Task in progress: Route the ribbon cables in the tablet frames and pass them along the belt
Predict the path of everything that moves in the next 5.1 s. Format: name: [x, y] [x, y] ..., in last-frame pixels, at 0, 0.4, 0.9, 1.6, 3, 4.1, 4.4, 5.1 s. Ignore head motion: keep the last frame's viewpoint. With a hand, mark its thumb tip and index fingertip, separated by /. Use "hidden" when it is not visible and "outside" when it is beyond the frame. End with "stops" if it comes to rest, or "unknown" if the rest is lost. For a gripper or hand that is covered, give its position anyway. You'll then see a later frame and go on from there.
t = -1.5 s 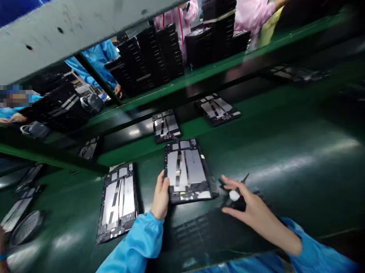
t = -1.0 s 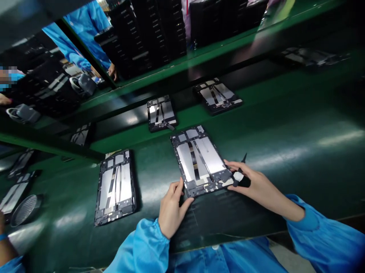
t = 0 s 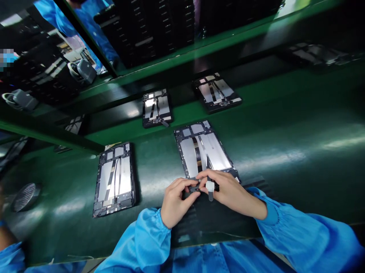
black tweezers with white wrap: [210, 187] [208, 189] [206, 190] [209, 190] [227, 199] [262, 198] [250, 192] [213, 192]
left hand: [198, 192]/[197, 185] [197, 193]/[198, 193] [189, 199]/[196, 191] [189, 198]/[199, 191] [189, 197]/[197, 191] [197, 222]/[203, 214] [195, 221]/[199, 212] [195, 222]/[200, 214]
right hand: [206, 186]/[197, 180] [212, 189]/[195, 183] [208, 188]/[195, 182] [207, 187]/[196, 181] [211, 197]/[203, 195] [242, 197]/[237, 200] [231, 197]/[232, 198] [201, 197]/[205, 200]

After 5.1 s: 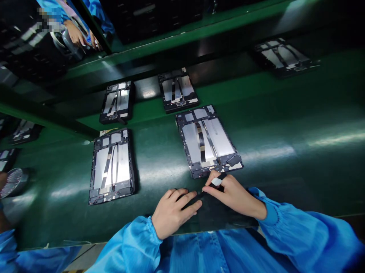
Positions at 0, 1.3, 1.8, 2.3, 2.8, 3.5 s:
black tweezers with white wrap: [216, 182] [212, 150] [214, 150] [230, 152] stops
left hand: [196, 210]/[201, 203] [190, 185]/[196, 178] [192, 185]/[202, 177] [191, 183]/[201, 176] [192, 182]/[205, 175] [202, 181]/[209, 172]
right hand: [204, 187]/[208, 190] [199, 159]/[204, 160] [200, 160]/[204, 159] [215, 159]/[219, 161] [215, 160]/[220, 160] [216, 157]/[222, 160]

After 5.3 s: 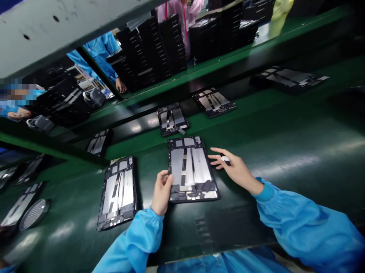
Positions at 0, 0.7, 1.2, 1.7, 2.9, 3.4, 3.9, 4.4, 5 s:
open tablet frame with ribbon cables: [190, 168] [133, 140] stops
open tablet frame with ribbon cables: hidden [194, 170] [193, 167] [194, 167] [190, 164] [191, 165] [191, 165] [194, 168] [194, 168]
black tweezers with white wrap: [225, 159] [231, 189] [208, 195] [207, 200] [219, 199] [223, 195] [214, 204] [206, 202] [212, 200]
left hand: [171, 175]/[167, 173] [189, 201]/[188, 193] [193, 202]/[194, 200] [195, 205]/[195, 204] [188, 209]/[194, 200] [187, 208]/[194, 200] [184, 209]/[191, 202] [190, 229]/[196, 220] [193, 233]/[200, 223]
right hand: [216, 155]/[211, 149] [218, 188]/[212, 174] [198, 195]/[193, 190] [199, 201]/[191, 195] [207, 199]/[198, 192] [212, 194]/[208, 195] [203, 206]/[197, 204] [194, 205]/[197, 205] [199, 203]/[202, 207]

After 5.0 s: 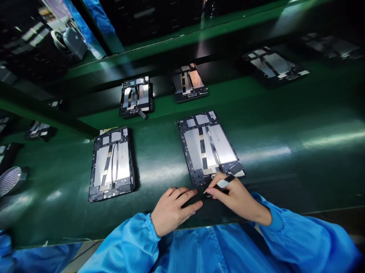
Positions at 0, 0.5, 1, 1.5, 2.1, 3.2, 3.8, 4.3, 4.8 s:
open tablet frame with ribbon cables: [209, 148] [204, 146] [207, 145] [208, 145] [207, 146] [205, 146] [196, 82] [182, 86] [182, 86]
open tablet frame with ribbon cables: [189, 82] [189, 82] [189, 82] [189, 82] [189, 82] [189, 82] [189, 82] [162, 82] [202, 145]
black tweezers with white wrap: [222, 184] [209, 156] [210, 157] [213, 156] [233, 161] [234, 160] [248, 159] [240, 152] [235, 152]
left hand: [194, 210]/[202, 203] [192, 191]/[196, 186] [193, 192]/[199, 187] [194, 192]/[203, 185] [192, 190]/[202, 184] [197, 191]/[203, 183] [194, 96]/[193, 91] [143, 90]/[140, 94] [168, 149]/[162, 144]
right hand: [207, 185]/[209, 189] [196, 167]/[202, 168] [198, 169]/[202, 172] [202, 167]/[205, 168] [217, 168]/[220, 171] [218, 167]/[222, 170] [230, 155]/[227, 152] [227, 149]/[219, 144] [228, 151]/[222, 136]

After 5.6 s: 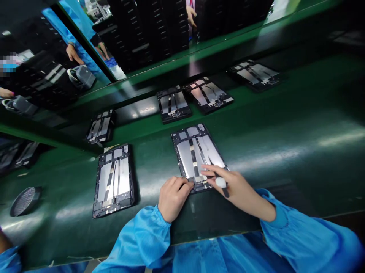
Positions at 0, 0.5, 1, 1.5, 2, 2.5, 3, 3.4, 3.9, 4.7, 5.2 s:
black tweezers with white wrap: [221, 183] [209, 187] [206, 191] [206, 191] [221, 191] [226, 185] [217, 195] [213, 198] [209, 196] [200, 163] [200, 163]
left hand: [191, 187]/[193, 184] [193, 192]/[194, 192] [186, 200]/[192, 190] [185, 198]/[195, 189] [186, 196]/[194, 187] [185, 196]/[194, 189] [184, 198]/[192, 190] [189, 226]/[198, 220] [189, 224]/[198, 219] [187, 199]/[190, 193] [187, 197]/[190, 191]
right hand: [210, 179]/[201, 166] [199, 187]/[190, 179] [199, 187]/[188, 179] [199, 185]/[189, 177] [207, 188]/[202, 187] [213, 183]/[210, 184] [205, 196]/[198, 194] [201, 205]/[204, 206] [196, 201]/[200, 203] [189, 175]/[196, 176] [190, 174]/[195, 175]

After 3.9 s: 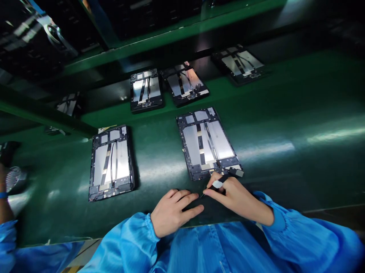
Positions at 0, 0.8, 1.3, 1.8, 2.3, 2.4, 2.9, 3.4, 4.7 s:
open tablet frame with ribbon cables: [208, 143] [206, 140] [205, 138] [206, 137] [207, 136] [207, 136] [208, 137] [208, 136] [195, 109]
black tweezers with white wrap: [217, 184] [211, 150] [210, 149] [211, 149] [212, 150] [212, 150] [230, 154] [230, 153] [254, 136]
left hand: [194, 210]/[204, 206] [193, 185]/[197, 180] [193, 184]/[197, 178] [192, 184]/[202, 178] [192, 185]/[199, 178] [192, 184]/[202, 177] [192, 182]/[202, 175] [193, 183]/[204, 175] [170, 126]/[158, 118]
right hand: [203, 188]/[207, 190] [198, 162]/[204, 163] [199, 161]/[203, 162] [199, 160]/[203, 161] [201, 160]/[204, 161] [200, 160]/[203, 161] [216, 159]/[220, 163] [214, 161]/[220, 162] [243, 131]/[239, 137]

